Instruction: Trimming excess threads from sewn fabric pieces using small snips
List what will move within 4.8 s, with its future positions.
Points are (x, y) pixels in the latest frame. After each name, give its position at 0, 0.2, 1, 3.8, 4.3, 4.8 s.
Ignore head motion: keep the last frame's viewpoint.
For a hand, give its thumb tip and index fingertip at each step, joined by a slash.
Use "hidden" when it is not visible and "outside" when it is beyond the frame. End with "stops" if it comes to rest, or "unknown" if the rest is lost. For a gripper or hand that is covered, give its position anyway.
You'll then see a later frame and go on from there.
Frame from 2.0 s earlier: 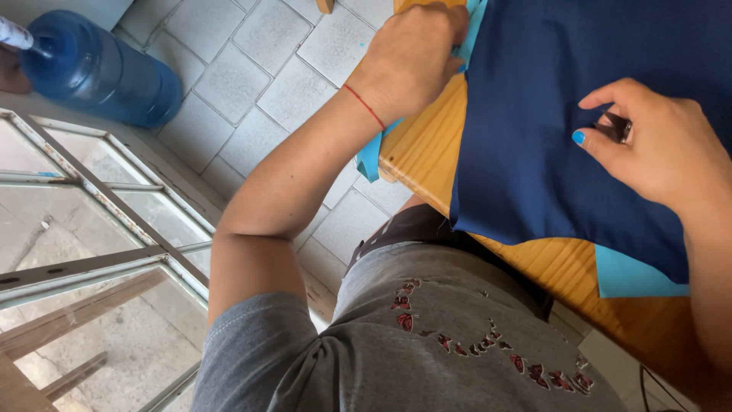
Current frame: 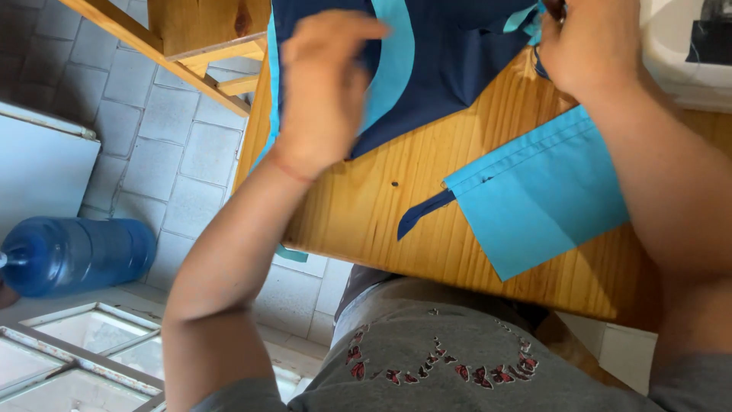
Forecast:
navy apron with turquoise trim and ties: (429, 57) (362, 54) (350, 54) hidden (407, 49) (378, 84)
small black thread snips: (554, 11) (534, 15) (539, 14) hidden hidden (667, 111)
left hand: (346, 78)/(387, 35) (491, 46)/(495, 23) (466, 19)/(471, 22) unknown
right hand: (549, 18)/(560, 17) (538, 33)/(543, 21) (515, 24)/(496, 17) unknown

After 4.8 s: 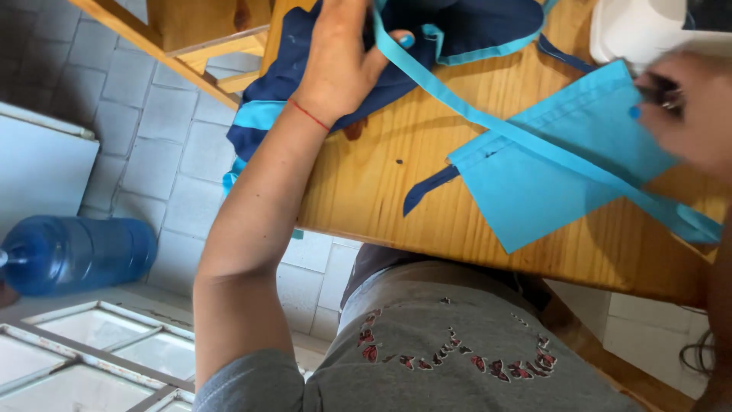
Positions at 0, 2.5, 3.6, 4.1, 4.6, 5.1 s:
navy apron with turquoise trim and ties: (383, 69) hidden outside (391, 15) stops
turquoise fabric pocket with navy stripe: (560, 158) (560, 158) outside (484, 65) (419, 91) (405, 81)
small black thread snips: (666, 94) (647, 111) hidden (426, 113) hidden hidden
right hand: (640, 105)/(644, 81) (618, 92)/(616, 70) outside (421, 110)/(407, 86) (423, 57)/(394, 32) (505, 52)/(506, 46)

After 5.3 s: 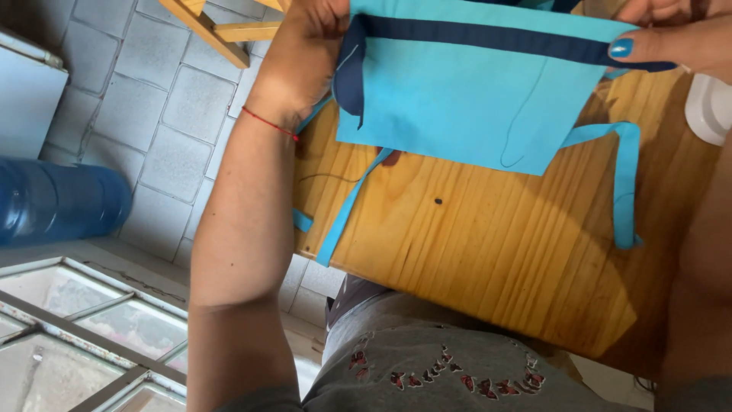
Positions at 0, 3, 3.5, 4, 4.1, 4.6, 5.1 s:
turquoise fabric pocket with navy stripe: (471, 89) (466, 85) (475, 86) (445, 97) (455, 98) (441, 109) (441, 111)
small black thread snips: hidden hidden hidden (599, 19) (600, 21) (533, 78) (550, 55)
left hand: (373, 54)/(390, 31) (346, 25)/(339, 23) (332, 37)/(332, 40) (349, 42)/outside (410, 59)/(429, 47) (485, 77)/(495, 77) (476, 76)/(475, 85)

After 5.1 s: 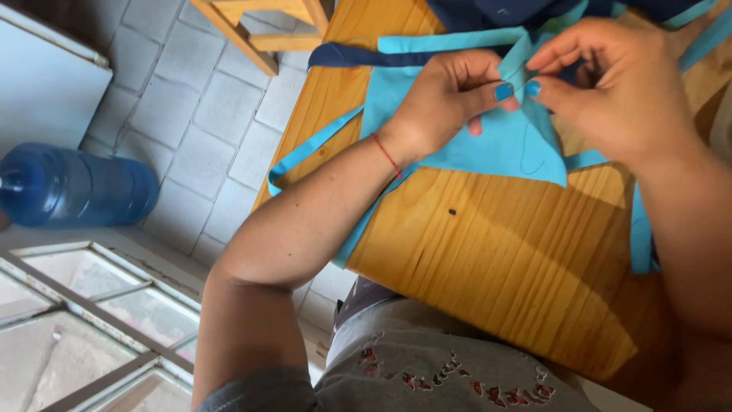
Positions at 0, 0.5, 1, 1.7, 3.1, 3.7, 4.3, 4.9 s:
turquoise fabric pocket with navy stripe: (475, 120) (474, 127) (477, 128) (479, 122) (454, 124) (454, 126) stops
small black thread snips: (588, 71) (601, 73) (595, 79) (602, 74) (591, 74) (579, 73) (612, 43) (562, 84)
left hand: (513, 88)/(511, 97) (495, 94)/(513, 93) (507, 80)/(509, 93) (491, 77)/(521, 81) (513, 76)/(507, 75) (508, 78)/(512, 74) (504, 76)/(501, 79) (508, 82)/(501, 87)
right hand: (534, 80)/(532, 64) (530, 80)/(534, 64) (521, 83)/(532, 66) (534, 66)/(540, 36) (531, 65)/(538, 77) (525, 73)/(532, 86) (575, 52)/(565, 25) (519, 80)/(536, 70)

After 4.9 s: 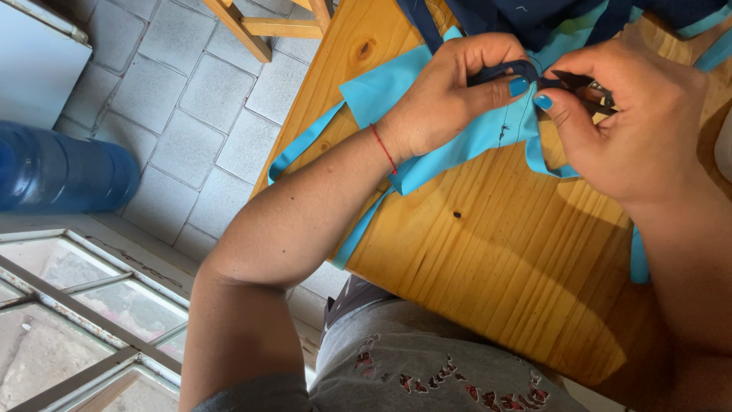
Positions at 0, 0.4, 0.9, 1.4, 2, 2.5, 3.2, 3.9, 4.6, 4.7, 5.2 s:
turquoise fabric pocket with navy stripe: (467, 132) (467, 132) (464, 135) (465, 135) (469, 133) (470, 131) (469, 132) (471, 134) (477, 130) (479, 134) (483, 136)
small black thread snips: (583, 90) (581, 92) (580, 93) (578, 94) (625, 91) (623, 96) (609, 96) (596, 100) (588, 129) (591, 133) (604, 99)
left hand: (532, 86)/(523, 90) (531, 86)/(528, 90) (531, 89)/(527, 92) (530, 91)/(529, 93) (529, 79)/(526, 85) (527, 82)/(531, 84) (520, 79)/(511, 90) (530, 80)/(537, 77) (535, 82)/(522, 96) (536, 93)/(527, 101) (535, 96)/(523, 108)
right hand: (539, 84)/(557, 75) (542, 87)/(557, 77) (538, 88)/(559, 76) (537, 91)/(558, 78) (551, 78)/(565, 74) (530, 89)/(566, 64) (545, 86)/(546, 100) (517, 108)/(566, 83) (560, 99)/(569, 107) (552, 100)/(564, 110) (549, 90)/(558, 99)

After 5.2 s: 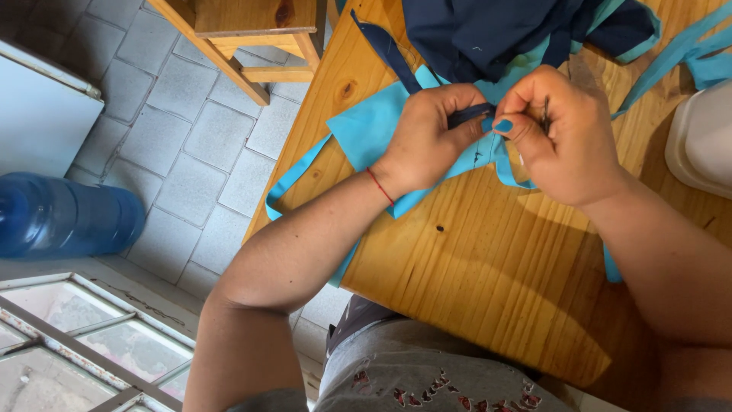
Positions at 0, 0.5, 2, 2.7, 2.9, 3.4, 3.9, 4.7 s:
turquoise fabric pocket with navy stripe: (452, 154) (438, 134) (432, 157) (457, 131) (455, 141) (455, 145) (448, 146) (443, 152)
small black thread snips: (546, 117) (583, 96) (550, 113) (537, 138) (520, 158) (508, 162) (496, 176) (524, 146)
left hand: (491, 119)/(482, 129) (464, 79)/(465, 80) (471, 106)/(481, 101) (462, 91)/(458, 75) (473, 98)/(463, 103) (466, 112)/(453, 115) (467, 102)/(467, 114) (474, 117)/(489, 117)
right hand: (501, 113)/(510, 120) (514, 88)/(525, 92) (491, 119)/(505, 119) (556, 94)/(529, 110) (541, 106)/(518, 122) (534, 111)/(510, 123) (496, 120)/(501, 143) (490, 106)/(488, 113)

